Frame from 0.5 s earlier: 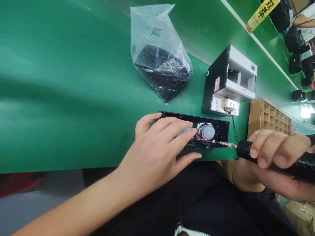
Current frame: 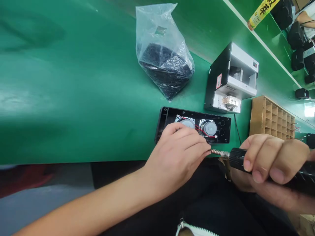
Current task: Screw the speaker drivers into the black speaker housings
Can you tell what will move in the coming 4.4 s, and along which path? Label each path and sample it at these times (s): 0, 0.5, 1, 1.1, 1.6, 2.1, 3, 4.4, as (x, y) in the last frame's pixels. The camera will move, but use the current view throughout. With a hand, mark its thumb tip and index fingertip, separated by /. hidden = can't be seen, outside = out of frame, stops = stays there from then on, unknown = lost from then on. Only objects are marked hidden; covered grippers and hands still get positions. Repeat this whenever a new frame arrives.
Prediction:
black electric screwdriver: (270, 151) (262, 152) (246, 141) (246, 141) (241, 160) (243, 182) (280, 105) (273, 103)
left hand: (204, 145)/(206, 151) (193, 143)/(201, 130) (183, 139)/(192, 131) (183, 139)/(192, 131) (180, 140)/(192, 131) (182, 140)/(192, 131) (184, 127)/(188, 126) (183, 128)/(189, 128)

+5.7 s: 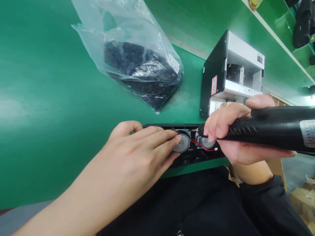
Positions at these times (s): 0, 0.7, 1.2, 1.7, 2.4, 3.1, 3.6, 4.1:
black electric screwdriver: (261, 127) (253, 134) (235, 147) (272, 142) outside outside outside hidden
black speaker housing with two drivers: (190, 143) (189, 143) (199, 147) (196, 145) (191, 141) (191, 146) stops
left hand: (175, 149)/(181, 145) (178, 148)/(181, 148) (182, 151)/(179, 150) unknown
right hand: outside/(253, 104) (288, 172)/(242, 117) (274, 179)/(213, 131) outside/(300, 103) outside/(312, 70) unknown

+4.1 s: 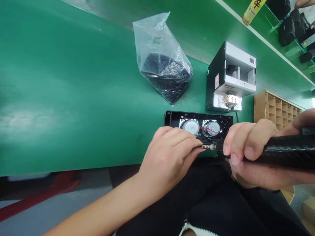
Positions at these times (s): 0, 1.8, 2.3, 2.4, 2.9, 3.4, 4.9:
black electric screwdriver: (271, 151) (229, 127) (233, 132) (233, 133) (234, 156) (263, 135) (233, 100)
black speaker housing with two drivers: (198, 128) (199, 128) (200, 128) (200, 128) (201, 129) (197, 128) (213, 128)
left hand: (201, 141)/(199, 147) (189, 128)/(189, 135) (188, 129)/(189, 135) (188, 129)/(188, 135) (187, 128)/(188, 137) (184, 137)/(186, 117) (205, 147)/(194, 107)
right hand: outside (262, 137)/(236, 107) unknown

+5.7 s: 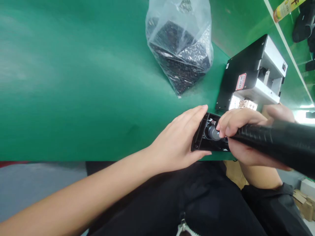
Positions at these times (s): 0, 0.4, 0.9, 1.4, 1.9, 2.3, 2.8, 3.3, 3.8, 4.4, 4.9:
black electric screwdriver: (273, 141) (277, 156) (277, 142) (278, 143) (279, 141) (279, 141) (279, 140) (280, 138) (281, 139) (277, 132) (280, 133)
right hand: (258, 152)/(251, 108) (249, 172)/(283, 124) (310, 171)/(298, 113) (312, 175)/(294, 108) outside/(298, 107) outside/(296, 108) outside/(296, 105) outside/(296, 107) outside/(306, 113) outside/(297, 99) outside/(294, 101)

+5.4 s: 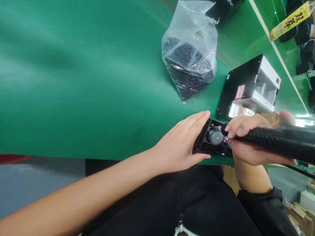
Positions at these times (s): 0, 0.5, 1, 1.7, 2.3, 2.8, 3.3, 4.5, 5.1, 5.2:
black electric screwdriver: (273, 140) (285, 153) (284, 157) (282, 161) (263, 158) (265, 193) (276, 200) (300, 143) (274, 133) (272, 132)
left hand: (207, 155)/(210, 113) (208, 153)/(211, 116) (205, 144)/(212, 146) (208, 147)/(214, 136) (204, 147)/(206, 116) (200, 148)/(207, 117) (195, 147)/(205, 116) (201, 148)/(207, 116) (203, 149)/(209, 117) (204, 149)/(209, 117)
right hand: (313, 165)/(291, 114) outside unknown

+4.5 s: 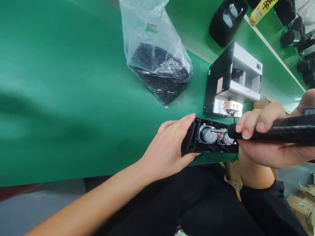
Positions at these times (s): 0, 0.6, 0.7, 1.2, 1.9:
black electric screwdriver: (275, 130) (248, 124) (246, 123) (250, 128) (259, 129)
right hand: outside/(303, 99) (286, 148)/(253, 100) (279, 146)/(251, 100) (268, 158)/(248, 104) (221, 140)/(210, 105)

